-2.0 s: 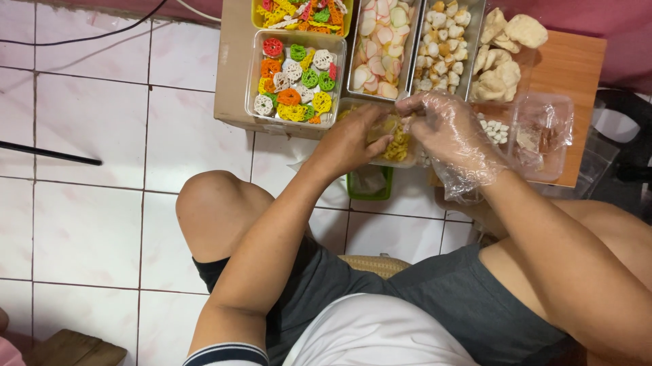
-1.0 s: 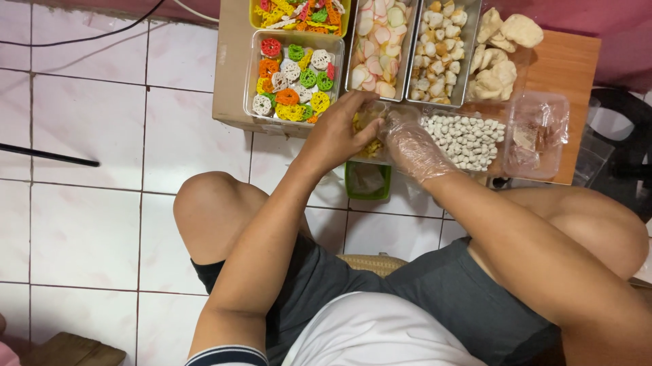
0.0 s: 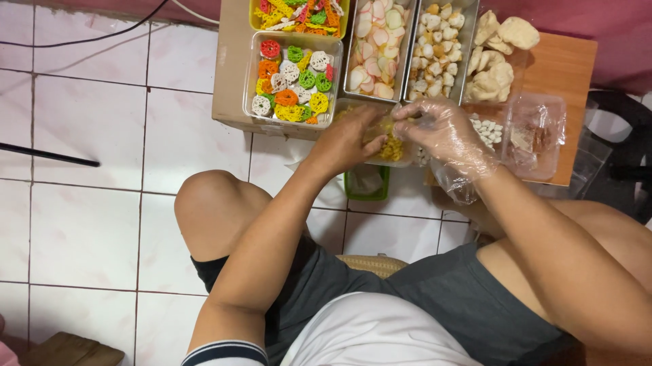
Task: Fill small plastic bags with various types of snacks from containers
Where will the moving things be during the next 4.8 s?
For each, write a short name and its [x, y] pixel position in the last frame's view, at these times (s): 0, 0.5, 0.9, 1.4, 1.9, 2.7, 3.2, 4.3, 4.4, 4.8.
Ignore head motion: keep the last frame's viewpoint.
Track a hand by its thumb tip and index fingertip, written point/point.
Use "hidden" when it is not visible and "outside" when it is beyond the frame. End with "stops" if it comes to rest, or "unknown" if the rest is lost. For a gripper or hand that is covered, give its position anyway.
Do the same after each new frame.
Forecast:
small clear plastic bag: [390, 122] [390, 124] [389, 123] [389, 124] [391, 123] [383, 118] [391, 113] hidden hidden [351, 180]
left hand: [384, 140]/[386, 115] [386, 143]/[390, 116] [384, 138]/[386, 110] [386, 141]/[389, 113] [387, 141]/[389, 112] [377, 123]/[381, 102] [371, 109]/[371, 112] [306, 85]/[315, 79] [309, 84]/[316, 79] [304, 82]/[292, 99]
right hand: [397, 127]/[395, 119] [401, 122]/[399, 114] [402, 121]/[395, 111] [404, 124]/[394, 111] [406, 125]/[397, 112] [389, 115]/[391, 112] [395, 108]/[394, 99] [322, 179]/[317, 176] [323, 179]/[317, 178] [367, 183]/[374, 190]

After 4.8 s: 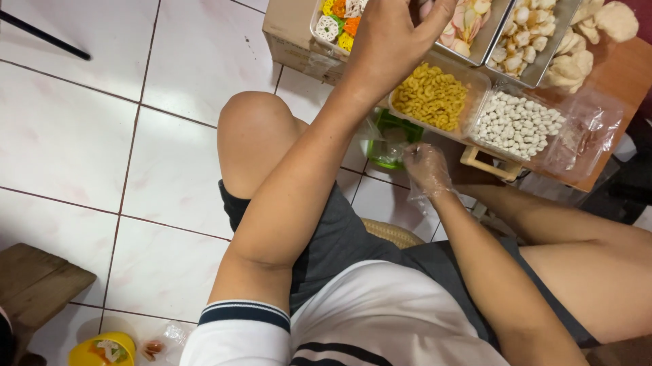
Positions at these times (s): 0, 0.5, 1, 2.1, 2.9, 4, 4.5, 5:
small clear plastic bag: [387, 142] hidden hidden hidden [396, 145] [636, 83] [618, 88] [591, 96]
left hand: outside/[421, 19] [462, 2]/[441, 24] [464, 18]/[450, 29] [468, 36]/[451, 46] [472, 48]/[454, 58] [591, 55]/[597, 43] [630, 58]/[631, 53] [602, 65]/[602, 65]
right hand: [406, 149]/[408, 157] [400, 156]/[403, 160] [397, 154]/[399, 150] [394, 161]/[393, 159] [405, 155]/[401, 153] outside outside [640, 92]/[629, 81]

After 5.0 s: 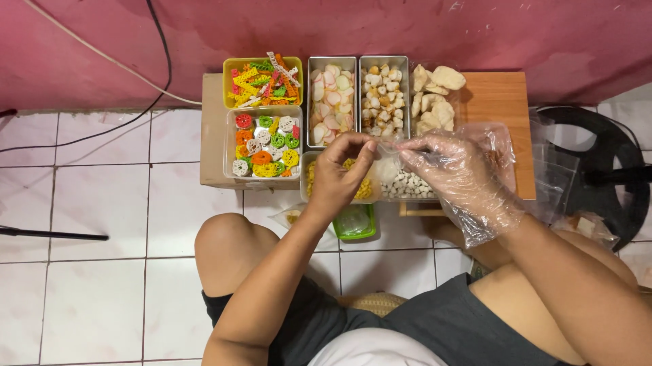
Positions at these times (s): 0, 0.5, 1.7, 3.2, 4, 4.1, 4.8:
small clear plastic bag: [387, 161] [379, 159] [387, 168] [375, 149] [391, 164] [389, 164] [397, 167]
left hand: [374, 143]/[377, 142] [370, 145]/[373, 143] [391, 179]/[393, 144] [382, 154]/[375, 133] [393, 169]/[384, 145] [393, 169]/[385, 145] [402, 178]/[394, 151]
right hand: [403, 151]/[400, 144] [390, 158]/[389, 145] [389, 167]/[393, 169] [422, 157]/[420, 150] [401, 182]/[398, 167] [399, 184]/[396, 172] [416, 179]/[414, 170]

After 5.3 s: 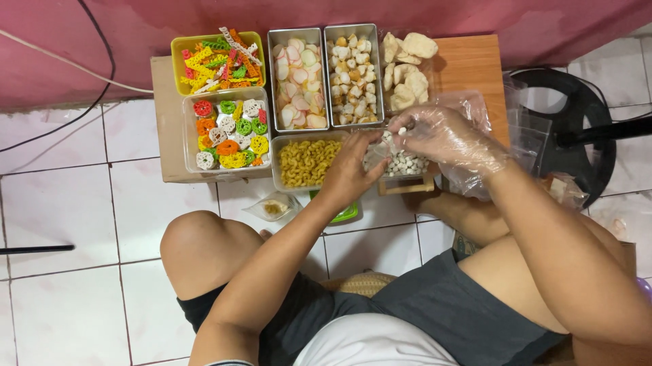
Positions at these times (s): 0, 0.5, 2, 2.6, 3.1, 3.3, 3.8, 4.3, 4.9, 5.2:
right hand: [390, 142]/[389, 127] [393, 137]/[391, 124] [394, 137]/[390, 127] [385, 145]/[383, 133] [385, 143]/[386, 139] [381, 138]/[387, 142] [401, 166]/[403, 157] [399, 164]/[392, 150] [401, 154]/[400, 147] [399, 138]/[398, 129]

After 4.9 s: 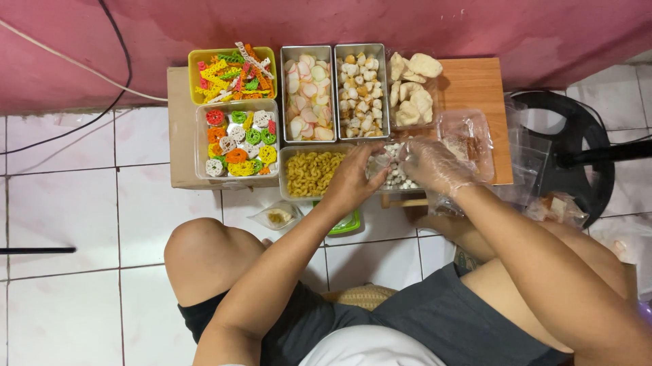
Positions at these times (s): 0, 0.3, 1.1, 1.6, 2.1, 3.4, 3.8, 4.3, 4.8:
right hand: [405, 168]/[404, 161] [403, 152]/[402, 143] [393, 152]/[392, 143] [388, 168]/[392, 167] [398, 157]/[398, 154] [398, 154]/[395, 143] [398, 158]/[393, 147] [398, 151]/[395, 145] [385, 157]/[389, 161]

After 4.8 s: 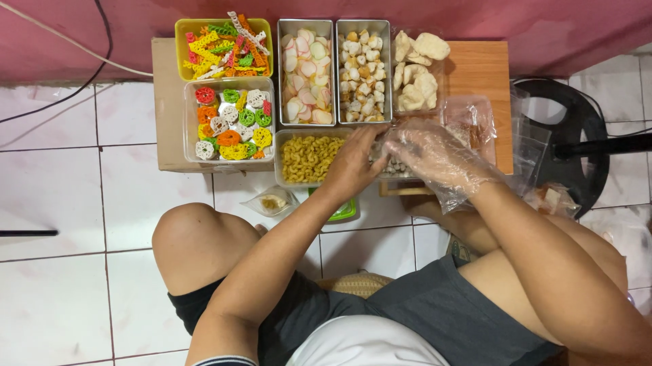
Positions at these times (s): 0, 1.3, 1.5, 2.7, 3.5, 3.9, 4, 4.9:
small clear plastic bag: [381, 148] [380, 148] [379, 147] [391, 154] [387, 157] [394, 149] [397, 146] [380, 154]
left hand: [389, 155]/[390, 130] [386, 159]/[385, 128] [385, 160]/[385, 130] [396, 163]/[394, 131] [396, 171]/[386, 133] [236, 165]/[237, 150] [95, 142]/[89, 136] [376, 169]/[375, 141]
right hand: [387, 144]/[391, 148] [388, 163]/[393, 154] [398, 163]/[396, 152] [393, 156]/[391, 142] [393, 154]/[399, 151] [407, 138]/[413, 137] [412, 137]/[419, 138] [401, 153]/[398, 142]

